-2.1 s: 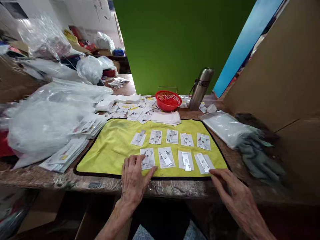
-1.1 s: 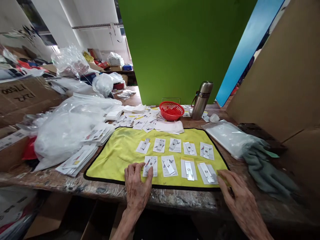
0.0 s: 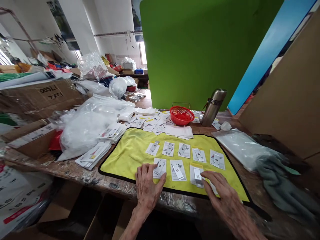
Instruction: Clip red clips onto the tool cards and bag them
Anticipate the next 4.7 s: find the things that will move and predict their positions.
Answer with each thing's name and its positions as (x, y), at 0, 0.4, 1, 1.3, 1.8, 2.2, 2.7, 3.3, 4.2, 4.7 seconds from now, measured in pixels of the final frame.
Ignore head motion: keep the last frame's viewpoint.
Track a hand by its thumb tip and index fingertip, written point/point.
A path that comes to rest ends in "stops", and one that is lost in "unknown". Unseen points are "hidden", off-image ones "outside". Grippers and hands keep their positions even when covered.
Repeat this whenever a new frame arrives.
red T-shaped clip: hidden hidden hidden hidden hidden hidden hidden hidden (163, 153) (154, 147)
red T-shaped clip: hidden hidden hidden hidden hidden hidden hidden hidden (164, 163) (152, 163)
left hand: (160, 173)/(156, 168) (158, 139)/(159, 139) (186, 119)/(182, 116) (182, 115)/(180, 113) (185, 114)/(183, 113) (186, 107)/(184, 109) (187, 126)/(183, 127) (174, 145)/(169, 148) (166, 154)/(161, 160) (154, 155)/(150, 162)
right hand: (205, 182)/(200, 177) (189, 140)/(187, 142) (193, 127)/(190, 128) (194, 128)/(192, 129) (198, 127)/(195, 129) (198, 123)/(195, 125) (187, 122)/(188, 127) (187, 147)/(186, 151) (172, 145)/(171, 147) (156, 144)/(156, 147)

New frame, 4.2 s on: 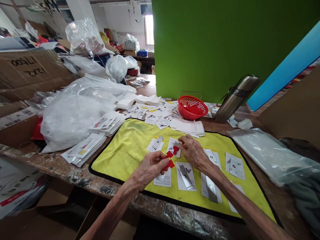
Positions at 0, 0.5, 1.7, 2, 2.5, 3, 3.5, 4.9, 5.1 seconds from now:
red T-shaped clip: (170, 154) (158, 144) (158, 141) stops
red T-shaped clip: (169, 165) (155, 163) (163, 170) stops
left hand: (176, 159)/(167, 164) (159, 159)/(153, 164) (160, 127)/(158, 131) (166, 122)/(164, 126) (162, 122)/(159, 126) (181, 136)/(177, 138) (187, 170)/(185, 174) (204, 172)/(199, 177) (196, 183)/(194, 177)
right hand: (180, 144)/(179, 146) (161, 141)/(160, 145) (191, 110)/(190, 111) (184, 110)/(185, 109) (187, 103)/(188, 106) (174, 134)/(181, 138) (205, 161)/(208, 165) (214, 178)/(209, 179) (241, 184)/(239, 186)

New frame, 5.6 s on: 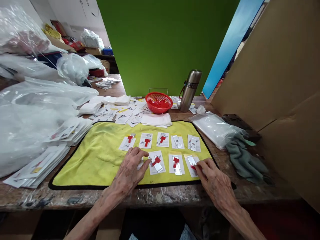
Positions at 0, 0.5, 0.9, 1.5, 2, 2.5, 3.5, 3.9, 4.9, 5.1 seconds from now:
red T-shaped clip: hidden hidden hidden (166, 97) (182, 116) (195, 143) stops
red T-shaped clip: hidden hidden hidden hidden hidden hidden (178, 133) (178, 142) stops
left hand: (149, 159)/(150, 159) (158, 102)/(158, 102) (162, 104)/(160, 103) (165, 95)/(165, 97) (162, 109)/(161, 105) (161, 101)/(162, 102) (158, 102)/(159, 104) (130, 136)/(132, 139) (154, 120)/(155, 120) (154, 119)/(155, 121)
right hand: (199, 167)/(198, 169) (170, 113)/(165, 111) (171, 118)/(170, 119) (167, 98)/(167, 101) (182, 116)/(186, 119) (197, 138)/(199, 142) (177, 130)/(182, 134) (179, 140)/(183, 145) (170, 123)/(169, 125) (160, 119)/(162, 121)

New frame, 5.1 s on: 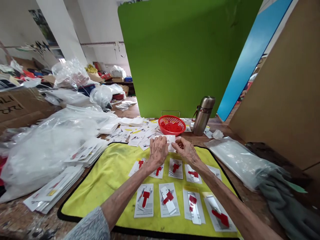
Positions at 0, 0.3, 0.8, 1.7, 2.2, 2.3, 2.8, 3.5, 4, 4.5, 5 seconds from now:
red T-shaped clip: (221, 217) (221, 217) (221, 217) (221, 217) (221, 217) (221, 217) (221, 217) (221, 217) (221, 217) (221, 217) outside
small clear and white plastic bag: (170, 142) (166, 160) outside outside outside outside outside outside outside outside outside
left hand: (166, 144)/(167, 145) (160, 164)/(161, 170) outside outside outside outside outside outside outside outside outside
right hand: (172, 145)/(175, 146) (167, 167)/(173, 175) outside outside outside outside outside outside outside (226, 217)/(231, 222) (218, 211)/(222, 213)

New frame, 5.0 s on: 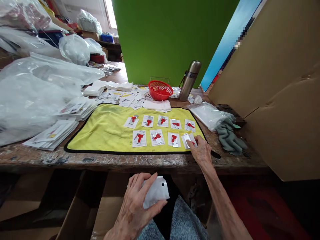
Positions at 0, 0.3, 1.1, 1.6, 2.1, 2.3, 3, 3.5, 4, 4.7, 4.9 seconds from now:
red T-shaped clip: (186, 160) (183, 174) (149, 185) (143, 198) (135, 214) (143, 207) (124, 169) (105, 139) stops
tool card with metal plate: (189, 141) (178, 173) (154, 184) (154, 196) (142, 208) (148, 199) (127, 161) (108, 134) stops
small clear and white plastic bag: (155, 191) (153, 186) (152, 185) (157, 193) (150, 200) (153, 193) (130, 158) (110, 133) stops
left hand: (161, 195)/(159, 174) (159, 193)/(155, 170) (159, 198)/(158, 169) (165, 207)/(162, 177) (154, 180)/(147, 185) (153, 171)/(149, 178) (129, 139)/(124, 145) (120, 110)/(117, 111) (154, 104)/(155, 103) (160, 104)/(158, 109) (158, 107)/(155, 114)
right hand: (190, 139)/(192, 141) (178, 170)/(181, 173) (161, 182)/(166, 183) (151, 193)/(153, 191) (155, 178)/(153, 187) (153, 176)/(158, 183) (154, 145)/(158, 155) (170, 129)/(172, 136) (169, 112)/(171, 116) (156, 105)/(161, 112) (152, 111)/(159, 119)

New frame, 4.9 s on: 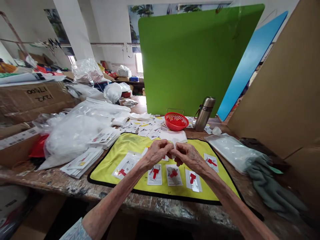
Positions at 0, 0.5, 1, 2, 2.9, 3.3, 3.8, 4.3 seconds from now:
red T-shaped clip: (174, 173) (174, 173) (174, 173) (174, 173) (178, 180) (175, 202) (157, 208) hidden
tool card with metal plate: (174, 175) (174, 175) (174, 175) (174, 175) (178, 182) (175, 208) (161, 205) (154, 210)
small clear and white plastic bag: (171, 145) (169, 153) (175, 165) (164, 202) (150, 195) (155, 202) (157, 203) (155, 209)
left hand: (175, 145)/(173, 151) (170, 162)/(170, 167) (170, 162)/(165, 156) (170, 217)/(166, 190) (154, 206)/(151, 183) (160, 221)/(160, 186) (165, 219)/(163, 184) (165, 226)/(166, 192)
right hand: (170, 149)/(176, 157) (179, 158)/(177, 162) (183, 168)/(180, 171) (176, 185)/(177, 193) (170, 179)/(174, 181) (169, 206)/(174, 207) (168, 196)/(175, 201) (157, 208)/(167, 208)

